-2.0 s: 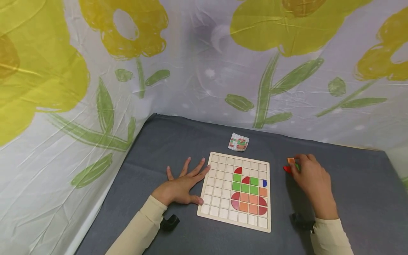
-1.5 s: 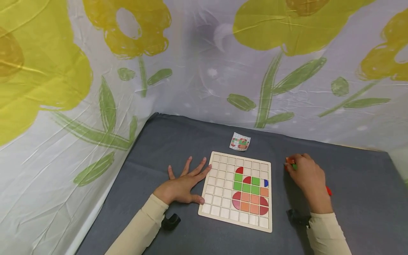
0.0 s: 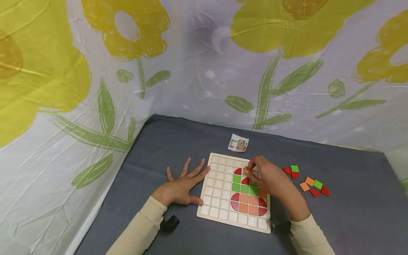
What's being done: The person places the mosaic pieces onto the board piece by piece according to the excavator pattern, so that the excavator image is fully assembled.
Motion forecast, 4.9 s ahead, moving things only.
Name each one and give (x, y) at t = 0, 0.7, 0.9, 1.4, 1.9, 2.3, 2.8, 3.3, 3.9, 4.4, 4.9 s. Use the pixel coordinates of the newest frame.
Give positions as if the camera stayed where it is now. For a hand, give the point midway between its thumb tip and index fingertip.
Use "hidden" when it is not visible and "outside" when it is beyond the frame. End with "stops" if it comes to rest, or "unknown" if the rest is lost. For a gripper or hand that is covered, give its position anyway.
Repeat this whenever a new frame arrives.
right hand: (243, 173) (241, 174) (240, 174) (241, 175) (255, 173) (283, 176) (313, 185) (319, 189) (316, 188) stops

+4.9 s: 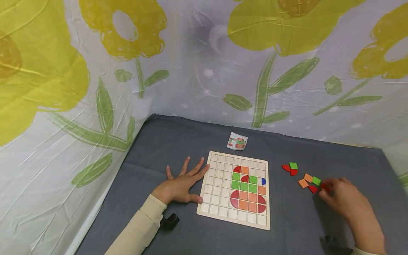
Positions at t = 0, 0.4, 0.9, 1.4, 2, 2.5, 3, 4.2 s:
red quarter-circle tile: (323, 186) (304, 173) (271, 166) (257, 168) (254, 170) stops
right hand: (314, 188) (294, 177) (263, 166) (249, 171) (246, 171) (245, 171) (245, 172) (251, 169)

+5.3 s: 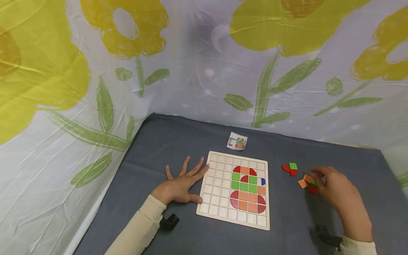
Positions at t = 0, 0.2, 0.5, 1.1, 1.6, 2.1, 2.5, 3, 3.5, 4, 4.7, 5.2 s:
orange square tile: (308, 178) (308, 178) (308, 178) (306, 177) (306, 175) (301, 172) (285, 168) (259, 165) (239, 168) (230, 172) (227, 174) (227, 175)
right hand: (303, 175) (307, 177) (302, 179) (297, 179) (296, 175) (293, 177) (281, 172) (255, 168) (236, 170) (226, 173) stops

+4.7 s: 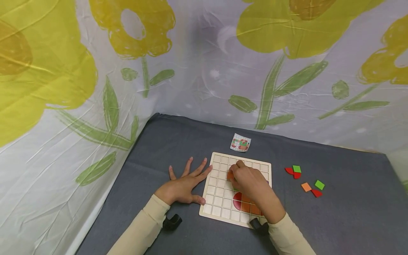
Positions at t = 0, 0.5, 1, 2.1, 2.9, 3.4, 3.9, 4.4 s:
right hand: (228, 175) (226, 176) (226, 177) (228, 175) (264, 167) (302, 175) (314, 184) (307, 182)

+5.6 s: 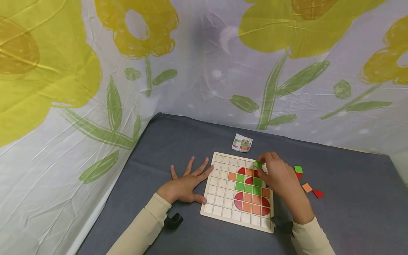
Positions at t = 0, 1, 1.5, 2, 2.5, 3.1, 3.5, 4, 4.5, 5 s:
green square tile: (258, 164) (225, 172) stops
right hand: (253, 166) (223, 173) (220, 175) (219, 175) (220, 175) (228, 170) (245, 168) (274, 169) (307, 185) (313, 192)

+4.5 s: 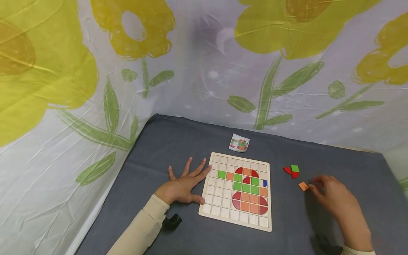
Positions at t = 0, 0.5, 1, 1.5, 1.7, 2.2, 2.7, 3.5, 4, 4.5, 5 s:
red quarter-circle tile: (314, 191) (314, 191) (311, 190) (289, 176) (274, 170) (238, 165) (217, 171) (213, 173) stops
right hand: (303, 183) (310, 190) (304, 189) (284, 178) (268, 171) (234, 167) (213, 171) (208, 173) (209, 173) (212, 172) (246, 167)

